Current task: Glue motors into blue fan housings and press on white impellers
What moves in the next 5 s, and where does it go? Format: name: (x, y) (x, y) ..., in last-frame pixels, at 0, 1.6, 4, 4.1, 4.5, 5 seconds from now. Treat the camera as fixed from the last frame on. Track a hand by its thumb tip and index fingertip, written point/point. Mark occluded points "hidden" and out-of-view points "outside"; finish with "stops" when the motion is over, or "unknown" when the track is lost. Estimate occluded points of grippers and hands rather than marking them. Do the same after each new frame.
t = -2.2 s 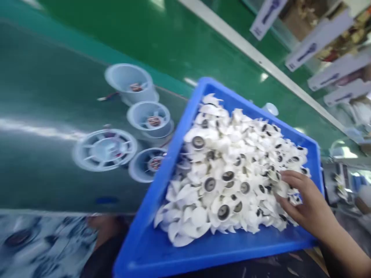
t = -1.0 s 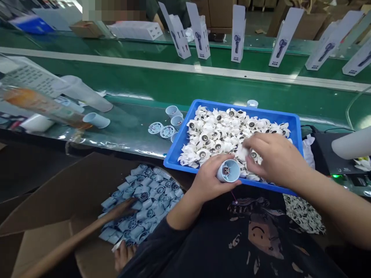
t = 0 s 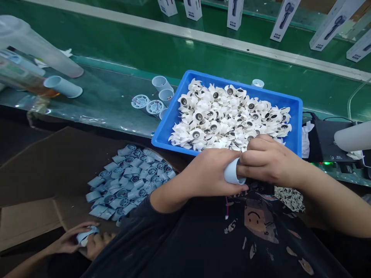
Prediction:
light blue fan housing: (234, 171) (239, 158) hidden hidden hidden hidden
light blue fan housing: hidden hidden hidden hidden (211, 148) (253, 167)
left hand: (247, 181)/(241, 165) (247, 172)/(249, 145) unknown
right hand: (237, 168)/(237, 171) (256, 142)/(239, 144) (265, 146)/(256, 140) (267, 146)/(258, 141) (272, 143)/(266, 143) (268, 174)/(258, 169)

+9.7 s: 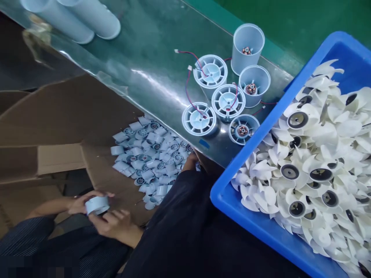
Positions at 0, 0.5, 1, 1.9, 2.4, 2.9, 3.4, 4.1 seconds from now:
light blue fan housing: hidden hidden (162, 155) outside outside outside outside outside

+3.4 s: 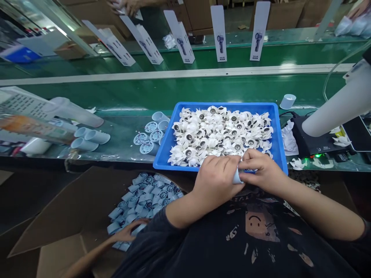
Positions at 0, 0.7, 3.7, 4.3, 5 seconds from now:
light blue fan housing: (238, 175) (233, 182) (239, 170) (237, 176) (221, 161)
left hand: (241, 172)/(239, 162) (238, 191)/(237, 171) (237, 180)/(244, 170) (234, 182)/(252, 182) (216, 171)/(216, 144)
right hand: (236, 170)/(234, 172) (247, 188)/(237, 190) (238, 149)/(226, 159) (241, 148)/(227, 159) (243, 166)/(238, 153)

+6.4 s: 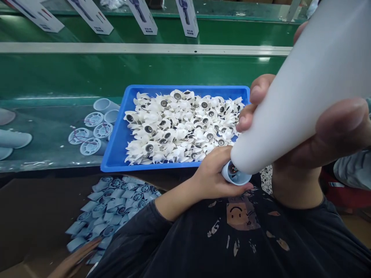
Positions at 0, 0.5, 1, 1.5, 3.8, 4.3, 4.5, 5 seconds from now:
light blue fan housing: (236, 174) (238, 173) (176, 144) (180, 145) (191, 76) stops
light blue fan housing: (92, 146) (92, 146) (92, 146) (92, 146) hidden (71, 135) (68, 150) (177, 165)
white glue dispenser with green cap: (307, 91) (311, 77) (335, 86) (335, 86) hidden hidden hidden (306, 101)
left hand: (255, 188)/(247, 160) (251, 186)/(245, 153) (190, 150)/(185, 133) (193, 155)/(178, 132) (163, 64)/(164, 55) (109, 148)/(99, 142) (84, 147)/(61, 149) (180, 182)/(180, 144)

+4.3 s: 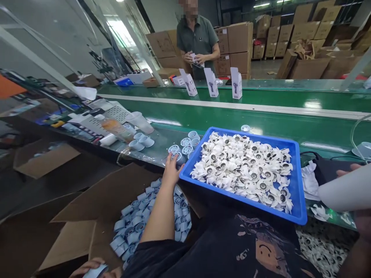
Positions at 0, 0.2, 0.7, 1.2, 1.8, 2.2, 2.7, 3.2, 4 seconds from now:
light blue fan housing: (174, 151) (170, 160) (235, 195) (271, 223) (275, 223) (265, 209) (238, 183) (237, 184) (237, 214)
white glue dispenser with green cap: hidden hidden (366, 176) (361, 165) (364, 169) (343, 168) (361, 159) stops
left hand: (184, 164)/(181, 158) (176, 160)/(167, 158) (233, 211)/(237, 178) (287, 256)/(284, 213) (293, 247)/(285, 217) (273, 225)/(274, 192) (243, 190)/(243, 176) (244, 194)/(242, 178) (238, 235)/(250, 204)

